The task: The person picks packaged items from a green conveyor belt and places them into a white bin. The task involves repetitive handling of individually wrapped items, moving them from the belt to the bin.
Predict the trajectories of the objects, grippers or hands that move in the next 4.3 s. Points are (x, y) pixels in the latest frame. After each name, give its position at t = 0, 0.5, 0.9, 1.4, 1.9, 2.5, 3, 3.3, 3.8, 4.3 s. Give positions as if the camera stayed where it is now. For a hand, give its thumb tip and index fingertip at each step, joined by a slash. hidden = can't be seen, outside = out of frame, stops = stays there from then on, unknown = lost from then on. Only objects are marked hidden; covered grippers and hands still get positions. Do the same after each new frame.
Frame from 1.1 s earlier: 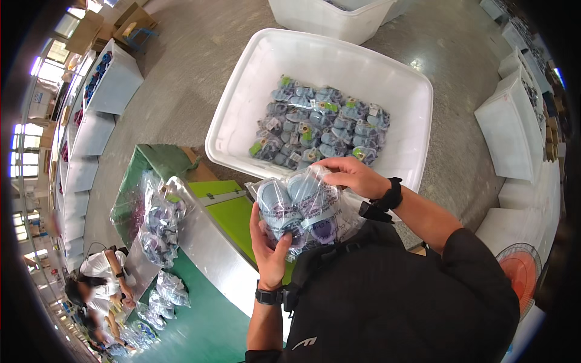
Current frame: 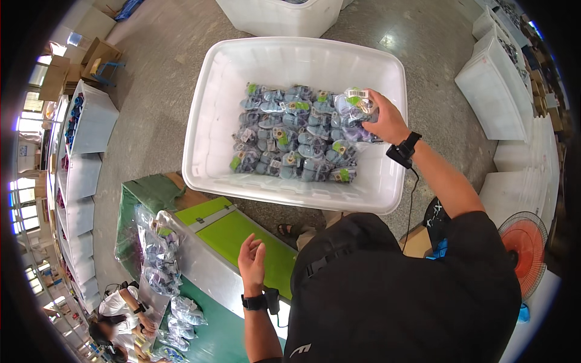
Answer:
bagged pair of light blue shoes: (354, 111) (345, 127) (345, 127) (345, 127) (345, 127) (345, 127) hidden hidden hidden hidden
bagged pair of light blue shoes: (187, 310) (187, 310) (187, 310) (187, 310) (187, 310) (187, 310) (187, 310) (192, 301) (199, 303) (220, 299)
left hand: (263, 246)/(254, 235) (267, 275)/(260, 269) (274, 284)/(269, 279) (292, 302)/(291, 301) (297, 301)/(297, 301) (280, 296)/(280, 293) (228, 303)/(226, 304) (204, 299)/(205, 303) (219, 296)/(215, 304) (235, 303)/(231, 308)
right hand: (366, 125)/(368, 92) (360, 162)/(356, 144) (358, 166)/(356, 158) (345, 179)/(339, 175) (347, 185)/(341, 177) (338, 170)/(336, 163) (325, 174)/(324, 170) (325, 176)/(324, 170) (346, 197)/(345, 190) (307, 198)/(304, 190)

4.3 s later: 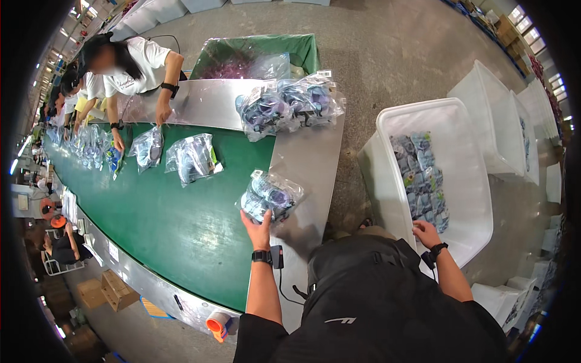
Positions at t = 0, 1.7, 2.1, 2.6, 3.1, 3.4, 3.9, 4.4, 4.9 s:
bagged pair of light blue shoes: (270, 197) (436, 174) (442, 158) hidden hidden hidden hidden hidden hidden
bagged pair of light blue shoes: (192, 159) (192, 159) (192, 159) (192, 159) (216, 160) (231, 162) (269, 193) (300, 186) (414, 199)
left hand: (262, 214)/(243, 210) (297, 244)/(287, 236) (284, 251)/(276, 245) (263, 221)/(256, 218) (208, 166)/(193, 162) (232, 178)/(221, 180) (255, 217)/(244, 212) (274, 206)/(270, 191) (370, 195)/(369, 172)
right hand: (414, 230)/(414, 224) (449, 177)/(445, 176) (448, 170)/(450, 172) (426, 230)/(425, 231) (436, 239)/(438, 234) (430, 246)/(430, 243) (419, 230)/(420, 226) (410, 208)/(408, 204) (400, 173)/(388, 179)

